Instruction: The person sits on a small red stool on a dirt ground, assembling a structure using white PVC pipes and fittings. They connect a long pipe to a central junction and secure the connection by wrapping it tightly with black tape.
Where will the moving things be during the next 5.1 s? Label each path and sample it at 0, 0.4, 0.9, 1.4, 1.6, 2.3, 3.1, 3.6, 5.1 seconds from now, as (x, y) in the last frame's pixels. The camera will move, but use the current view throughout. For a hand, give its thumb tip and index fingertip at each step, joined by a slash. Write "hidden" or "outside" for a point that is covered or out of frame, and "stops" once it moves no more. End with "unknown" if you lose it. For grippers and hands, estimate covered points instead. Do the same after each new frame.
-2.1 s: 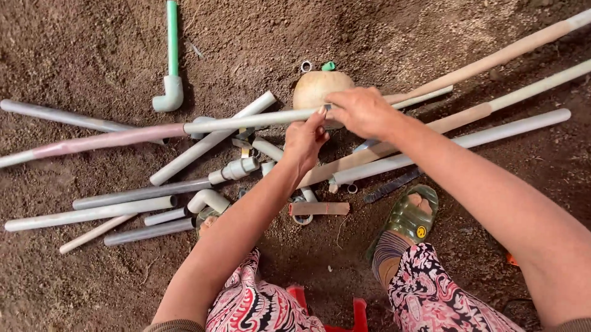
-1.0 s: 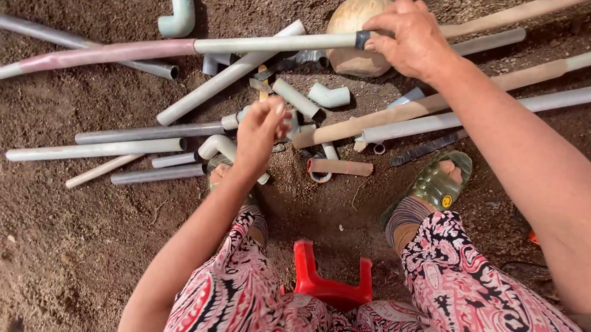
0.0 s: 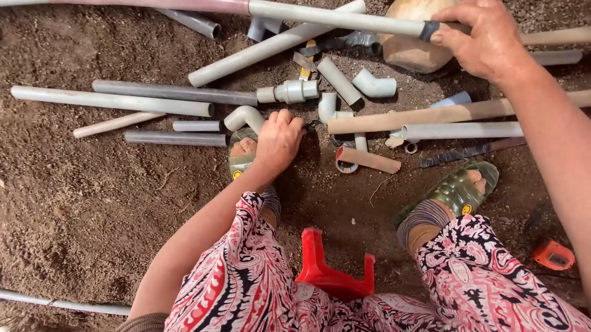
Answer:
black rubber tape strip: (307, 127) (323, 127) (315, 120) (324, 128) (343, 137) (346, 120) (342, 111) (341, 113) (356, 114)
left hand: (303, 126)/(295, 130) (309, 133)/(306, 132) (302, 125)/(304, 110) (313, 135)/(318, 115) (337, 146)/(344, 130) (318, 129)/(314, 126) (308, 99)/(306, 98) (330, 104)/(332, 111) (349, 118)/(347, 114)
right hand: (435, 39)/(432, 24) (432, 38)/(431, 21) (432, 40)/(431, 23) (396, 54)/(392, 45) (351, 136)/(334, 123) (384, 116)/(380, 116) (385, 120)/(380, 121) (348, 126)/(343, 113) (368, 113)/(363, 109)

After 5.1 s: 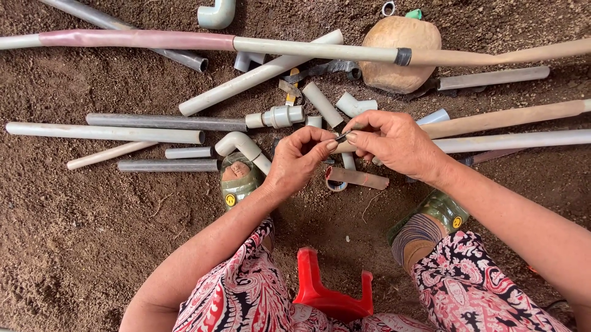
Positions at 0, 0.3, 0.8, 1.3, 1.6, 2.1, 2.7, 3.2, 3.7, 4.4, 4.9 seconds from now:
long white pipe joined with pink and tan hose: (403, 56) (403, 56) (401, 54) (407, 77) (407, 102) (393, 130) (390, 121) (394, 110) (399, 116) (407, 110) (394, 121)
black rubber tape strip: (341, 137) (346, 149) (327, 140) (323, 148) (322, 172) (344, 129) (387, 106) (388, 109) (392, 110) (401, 109) (406, 112)
left hand: (335, 142)/(333, 137) (350, 157)/(341, 134) (323, 149)/(323, 148) (322, 152)/(316, 152) (315, 184)/(314, 173) (346, 130)/(343, 129) (394, 109)/(391, 110) (385, 109)/(387, 109) (388, 114)/(390, 111) (406, 118)/(404, 120) (406, 113)/(404, 114)
right hand: (352, 136)/(348, 132) (347, 138)/(343, 143) (401, 72)/(401, 42) (407, 95)/(408, 81) (412, 112)/(406, 89) (395, 139)/(394, 115) (399, 125)/(401, 117) (400, 115)/(395, 97) (404, 125)/(391, 98) (412, 116)/(399, 105) (400, 131)/(394, 123)

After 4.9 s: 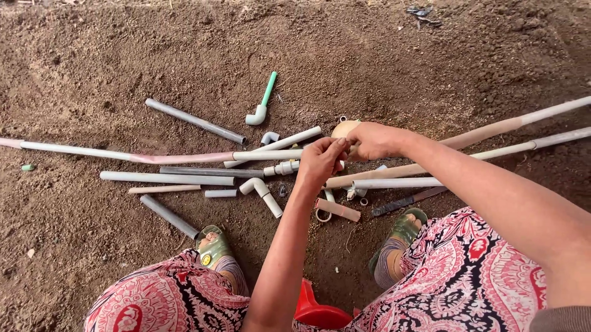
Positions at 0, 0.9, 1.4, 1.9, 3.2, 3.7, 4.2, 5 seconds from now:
long white pipe joined with pink and tan hose: (344, 150) (342, 149) (341, 153) (333, 166) (343, 145) (340, 148) (341, 146) (343, 142)
black rubber tape strip: (349, 146) (345, 141) (340, 143) (335, 154) (343, 150) (339, 152) (340, 150) (340, 148)
left hand: (345, 138)/(347, 145) (330, 151)/(332, 161) (341, 160)/(325, 141) (341, 154)/(339, 139) (348, 158)/(346, 154) (338, 157)/(341, 159) (341, 155)/(343, 159) (341, 149)/(342, 157)
right hand: (350, 160)/(347, 158) (344, 149)/(355, 155) (343, 153)/(355, 159) (337, 166)/(349, 171) (347, 154)/(355, 142) (345, 158)/(350, 144) (349, 154)/(353, 144) (351, 153)/(351, 140)

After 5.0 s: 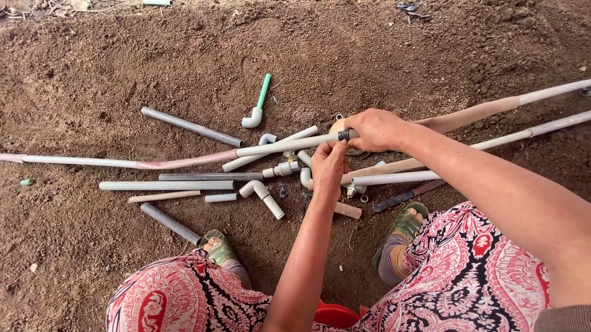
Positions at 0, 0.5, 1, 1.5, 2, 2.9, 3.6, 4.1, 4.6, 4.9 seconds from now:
long white pipe joined with pink and tan hose: (344, 136) (338, 140) (347, 139) (348, 151) (332, 143) (379, 97) (367, 122) (365, 136) (368, 131) (370, 134)
black rubber tape strip: (343, 138) (334, 128) (343, 109) (342, 123) (329, 132) (364, 122) (301, 196) (301, 196) (301, 196) (308, 189)
left hand: (343, 140)/(344, 148) (332, 126)/(333, 129) (344, 154)/(338, 148) (349, 148)/(331, 124) (340, 135)/(340, 124) (369, 132)/(370, 142) (353, 137)/(357, 134) (361, 150)/(362, 151) (293, 197)/(291, 197) (298, 191)/(289, 186)
right hand: (352, 146)/(351, 134) (340, 140)/(347, 137) (345, 134)/(354, 140) (348, 143)/(359, 152) (332, 142)/(343, 146) (390, 109)/(384, 98) (382, 132)/(382, 130) (371, 139)/(380, 137) (373, 137)/(382, 137) (377, 142)/(381, 142)

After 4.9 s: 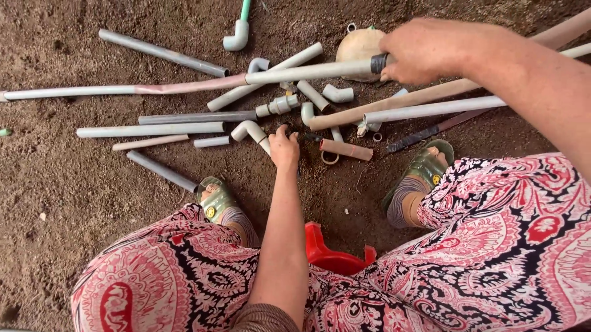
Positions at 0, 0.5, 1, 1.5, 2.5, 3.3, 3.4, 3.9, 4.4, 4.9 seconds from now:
long white pipe joined with pink and tan hose: (379, 64) (376, 64) (378, 61) (375, 60) (378, 50) (372, 47) (372, 49) (372, 50) (376, 53) (378, 53)
black rubber tape strip: (299, 137) (301, 103) (306, 142) (296, 163) stops
wide black rubber tape strip: hidden hidden hidden (284, 93) (320, 96) (318, 92) (317, 92) (337, 90) (328, 111) (341, 88)
left hand: (294, 133)/(285, 126) (303, 112)/(300, 106) (292, 129)/(290, 123) (283, 90)/(279, 101) (313, 97)/(318, 83) (326, 88)/(320, 90) (324, 92)/(317, 93) (320, 82)/(315, 75) (323, 96)/(321, 94) (340, 95)/(341, 90)
right hand: (387, 75)/(393, 75) (384, 73)/(393, 70) (388, 66)/(396, 74) (388, 70)/(393, 81) (381, 61)/(390, 57) (379, 63)/(395, 57) (381, 66)/(387, 56) (381, 69)/(390, 56) (380, 72)/(394, 58) (382, 66)/(386, 52)

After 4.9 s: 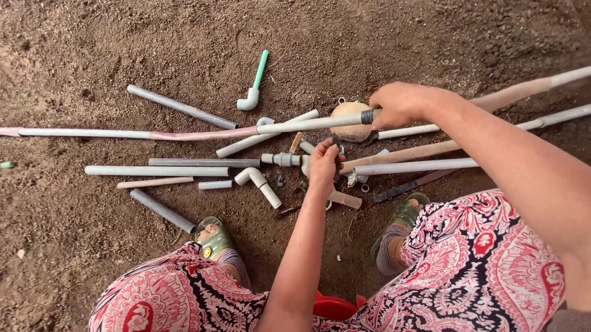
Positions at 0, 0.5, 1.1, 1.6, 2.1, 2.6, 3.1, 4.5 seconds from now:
long white pipe joined with pink and tan hose: (367, 117) (369, 141) (367, 139) (369, 134) (367, 126) (364, 138) (365, 142) (361, 147)
wide black rubber tape strip: (335, 142) (368, 158) (367, 141) (368, 147) (367, 134) (367, 128) (364, 125) (361, 150)
left hand: (335, 147)/(336, 143) (373, 143)/(374, 146) (371, 143)/(369, 141) (374, 143)/(372, 144) (372, 135)/(374, 144) (361, 126)/(363, 126) (343, 162)/(344, 169) (358, 153)/(359, 158)
right hand: (370, 127)/(373, 117) (377, 154)/(379, 141) (376, 153)/(380, 140) (374, 143)/(363, 128) (375, 137)/(365, 125) (358, 140)/(361, 135) (366, 134)/(369, 141) (371, 158)/(367, 145)

